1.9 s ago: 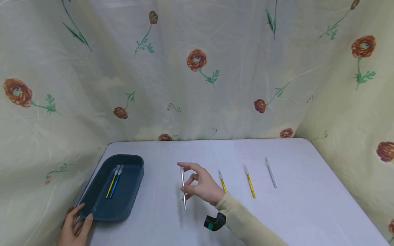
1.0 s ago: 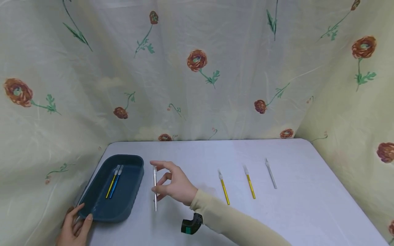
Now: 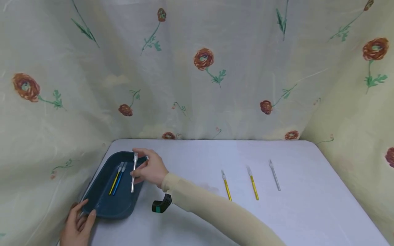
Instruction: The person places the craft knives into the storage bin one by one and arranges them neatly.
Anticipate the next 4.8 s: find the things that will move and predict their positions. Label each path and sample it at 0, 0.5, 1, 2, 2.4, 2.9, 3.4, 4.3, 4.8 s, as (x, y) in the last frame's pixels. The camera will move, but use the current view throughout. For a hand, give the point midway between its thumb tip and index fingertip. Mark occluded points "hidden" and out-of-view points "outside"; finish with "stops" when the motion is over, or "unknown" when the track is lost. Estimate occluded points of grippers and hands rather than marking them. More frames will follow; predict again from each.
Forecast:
silver craft knife: (134, 173) (124, 170) (117, 174) (115, 180) (114, 181) (115, 180) stops
right hand: (141, 158) (132, 157) (127, 162) (125, 165) (126, 165) (125, 164) (124, 164) (125, 154) (146, 151)

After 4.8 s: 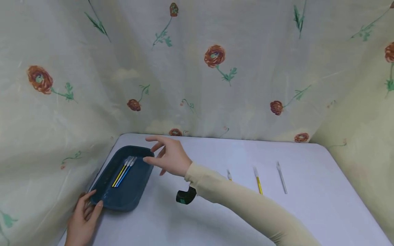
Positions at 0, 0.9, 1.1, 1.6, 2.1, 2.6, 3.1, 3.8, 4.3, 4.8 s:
gold craft knife: (230, 177) (230, 177) (230, 177) (230, 177) (230, 177) (234, 187) (233, 187) (234, 188) (235, 186) (236, 185)
right hand: (153, 147) (208, 156) (219, 154) (233, 162) (233, 171) stops

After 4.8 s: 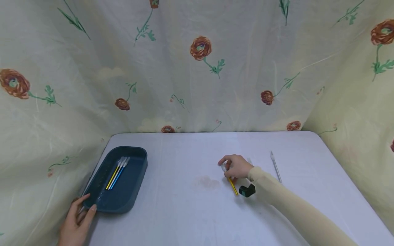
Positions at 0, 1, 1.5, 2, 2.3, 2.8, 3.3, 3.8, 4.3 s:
gold craft knife: (230, 179) (211, 182) (191, 182) (177, 180) (167, 178) (149, 174) (136, 173) (124, 172) (119, 171)
right hand: (225, 167) (207, 168) (189, 166) (176, 164) (168, 161) (152, 156) (141, 156) (130, 156) (126, 155)

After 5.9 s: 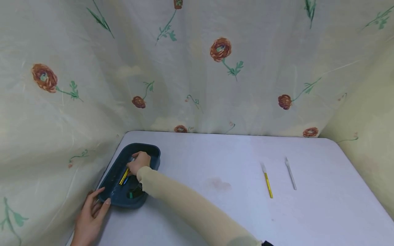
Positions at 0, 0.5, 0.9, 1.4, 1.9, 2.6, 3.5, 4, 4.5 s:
right hand: (138, 158) (139, 157) (139, 157) (138, 156) (129, 155) (136, 153) (185, 169) (220, 169) (249, 166)

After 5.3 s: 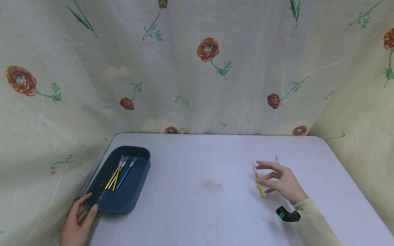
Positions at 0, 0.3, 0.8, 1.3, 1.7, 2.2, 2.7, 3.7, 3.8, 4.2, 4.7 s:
gold craft knife: (257, 180) (257, 180) (257, 180) (257, 180) (258, 179) (258, 179) (259, 178) (256, 176) (254, 175) (245, 172) (229, 168)
right hand: (256, 168) (257, 170) (255, 172) (254, 174) (254, 174) (255, 173) (256, 172) (253, 169) (252, 168) (242, 165) (228, 161)

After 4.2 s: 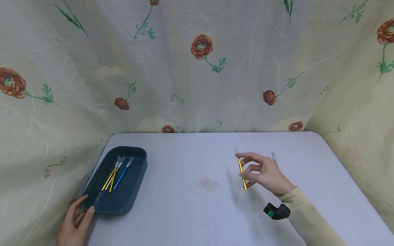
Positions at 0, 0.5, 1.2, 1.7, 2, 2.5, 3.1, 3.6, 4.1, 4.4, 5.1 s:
gold craft knife: (241, 169) (225, 166) (201, 157) (185, 155) (175, 153) (158, 155) (134, 156) (117, 161) (107, 164) (108, 165) (112, 171)
right hand: (239, 163) (224, 159) (203, 151) (188, 150) (180, 148) (163, 149) (140, 152) (123, 156) (114, 159) (115, 159) (120, 163)

